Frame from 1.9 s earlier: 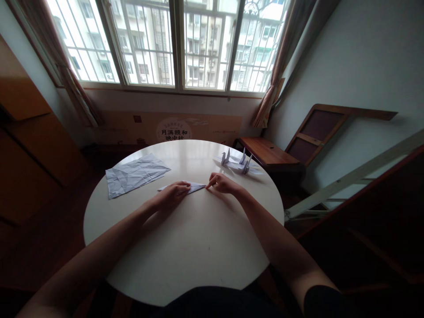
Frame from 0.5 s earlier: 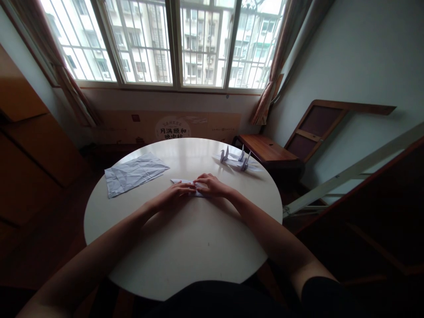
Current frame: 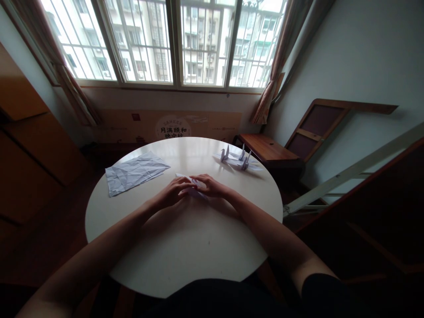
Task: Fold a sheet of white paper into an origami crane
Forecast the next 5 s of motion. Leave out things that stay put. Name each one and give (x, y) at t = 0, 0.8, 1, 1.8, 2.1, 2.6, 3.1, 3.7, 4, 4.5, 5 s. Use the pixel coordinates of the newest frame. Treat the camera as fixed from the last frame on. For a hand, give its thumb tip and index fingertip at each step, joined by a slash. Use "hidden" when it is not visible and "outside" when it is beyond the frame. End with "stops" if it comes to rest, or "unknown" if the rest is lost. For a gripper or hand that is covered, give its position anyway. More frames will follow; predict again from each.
left hand: (189, 191)/(198, 187) (186, 196)/(181, 194) (185, 196)/(183, 192) (185, 185)/(185, 188) (185, 182)/(184, 185) (187, 187)/(187, 186) (190, 184)/(194, 179) (182, 189)/(193, 190) (190, 195)/(192, 186) (184, 187)/(188, 186) (183, 189)/(192, 179)
right hand: (194, 189)/(188, 178) (197, 196)/(195, 186) (197, 195)/(195, 186) (196, 192)/(194, 185) (196, 186)/(194, 185) (195, 188)/(196, 188) (200, 184)/(195, 171) (205, 176)/(203, 177) (203, 179)/(203, 181) (193, 186)/(196, 187) (196, 189)/(190, 182)

